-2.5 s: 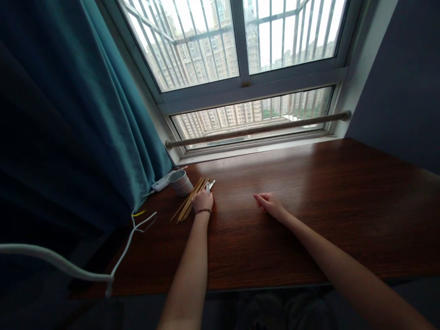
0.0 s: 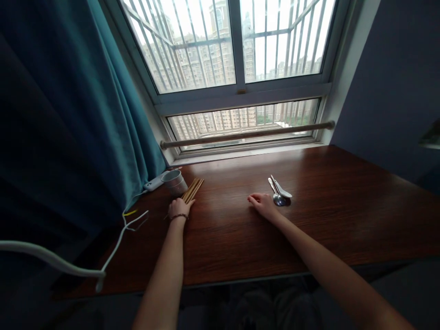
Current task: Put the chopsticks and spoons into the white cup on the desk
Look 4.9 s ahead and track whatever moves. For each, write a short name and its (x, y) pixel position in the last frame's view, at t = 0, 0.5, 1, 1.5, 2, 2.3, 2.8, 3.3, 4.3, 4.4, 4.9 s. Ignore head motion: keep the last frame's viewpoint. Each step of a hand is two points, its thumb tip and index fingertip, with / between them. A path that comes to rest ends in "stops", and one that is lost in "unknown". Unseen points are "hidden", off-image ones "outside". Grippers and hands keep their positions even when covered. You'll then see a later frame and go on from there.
white cup: (175, 182) (175, 182) (175, 182) (175, 182) (175, 182) (173, 180) (221, 177) (285, 169) (285, 174) stops
pair of brown wooden chopsticks: (189, 192) (232, 200) (256, 187) (254, 193) (253, 198) (253, 198) (253, 198) (253, 198) (253, 198) (253, 198) (252, 192)
pair of wooden chopsticks: (192, 192) (236, 198) (259, 186) (261, 196) stops
pair of wooden chopsticks: (195, 192) (238, 198) (261, 187) (264, 199) stops
white ceramic spoon: (281, 189) (281, 189) (281, 189) (276, 183) (267, 186) (266, 186) (271, 191) stops
metal spoon: (277, 194) (277, 194) (277, 194) (273, 186) (266, 196) stops
metal spoon: (276, 194) (276, 194) (276, 194) (272, 187) (265, 197) stops
left hand: (193, 201)/(182, 204) (234, 207)/(230, 207) (260, 199)/(260, 202) (261, 200)/(256, 202) (236, 187)/(233, 184) (195, 178)/(186, 170) (220, 176)/(219, 176) (255, 190)/(252, 177) (250, 199)/(251, 202) stops
right hand: (249, 198)/(247, 201) (244, 199)/(241, 203) (258, 194)/(256, 198) (277, 190)/(276, 191) (267, 191)/(267, 191) (264, 189)/(264, 185) (249, 199)/(255, 174) (275, 180)/(292, 170) (280, 185)/(300, 171) (279, 184)/(297, 170) (256, 197)/(254, 199)

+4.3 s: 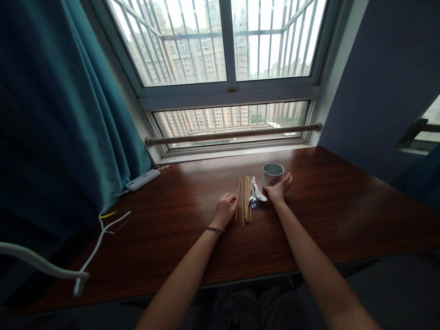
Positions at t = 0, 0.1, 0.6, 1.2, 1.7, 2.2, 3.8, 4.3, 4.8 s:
pair of brown wooden chopsticks: (241, 201) (241, 201) (240, 193) (240, 191) (285, 157) (289, 145) (283, 160) (284, 157) (284, 157)
left hand: (237, 200)/(238, 203) (238, 201)/(236, 205) (240, 202)/(235, 204) (240, 203)/(236, 207) (242, 197)/(242, 199) (246, 201)/(245, 207) (249, 184)/(243, 183) (252, 185)/(244, 185) (246, 182)/(242, 182)
right hand: (268, 186)/(287, 173) (266, 186)/(284, 172) (243, 198)/(241, 200) (243, 193)/(241, 195) (284, 144)/(279, 152) (283, 137)/(282, 142) (283, 142)/(288, 141) unknown

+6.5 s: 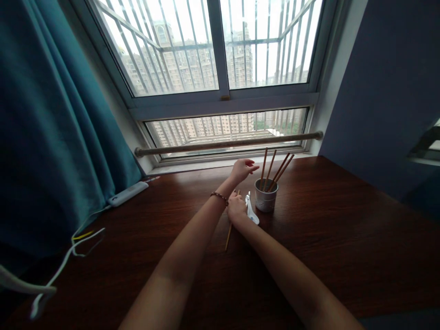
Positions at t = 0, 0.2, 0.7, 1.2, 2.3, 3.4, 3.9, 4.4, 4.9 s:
pair of wooden chopsticks: (230, 225) (224, 215) (233, 223) (277, 150) (270, 173) (275, 170) stops
white ceramic spoon: (252, 213) (252, 213) (252, 213) (252, 213) (252, 213) (252, 205) (244, 215) (268, 190) (267, 192)
left hand: (259, 167)/(256, 165) (222, 182)/(223, 183) (213, 215)/(215, 217) (215, 217)/(217, 219) (215, 217)/(217, 221) (244, 199)/(243, 206) (245, 199)/(247, 206) (247, 196)/(247, 205) (251, 211)/(244, 213)
right hand: (229, 201)/(235, 197) (224, 206)/(235, 195) (230, 211)/(232, 206) (273, 153)/(277, 150) (264, 164)/(268, 166) (252, 214)/(254, 216) (245, 204)/(248, 206) (293, 184)/(288, 186) (271, 193)/(267, 189)

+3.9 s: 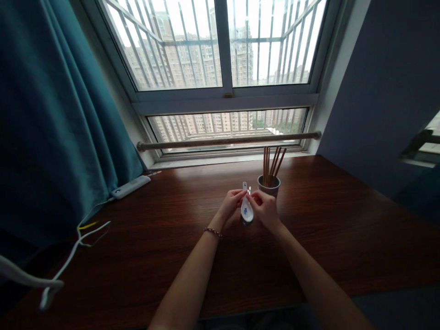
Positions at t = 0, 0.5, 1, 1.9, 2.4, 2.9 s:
white ceramic spoon: (246, 207) (269, 184) stops
metal spoon: (246, 210) (247, 209) (247, 206) (222, 172) (250, 167) (253, 170)
metal spoon: (246, 213) (246, 213) (246, 213) (246, 210) (246, 209) (250, 204)
left hand: (248, 192)/(248, 199) (249, 190)/(248, 198) (251, 204)/(245, 207) (226, 167)/(224, 173) (256, 169)/(257, 173) (258, 174)/(258, 177)
right hand: (247, 196)/(250, 199) (294, 178)/(288, 180) (272, 186)/(268, 183) (245, 204)/(245, 206) (244, 207)/(246, 211) (253, 215)/(251, 212)

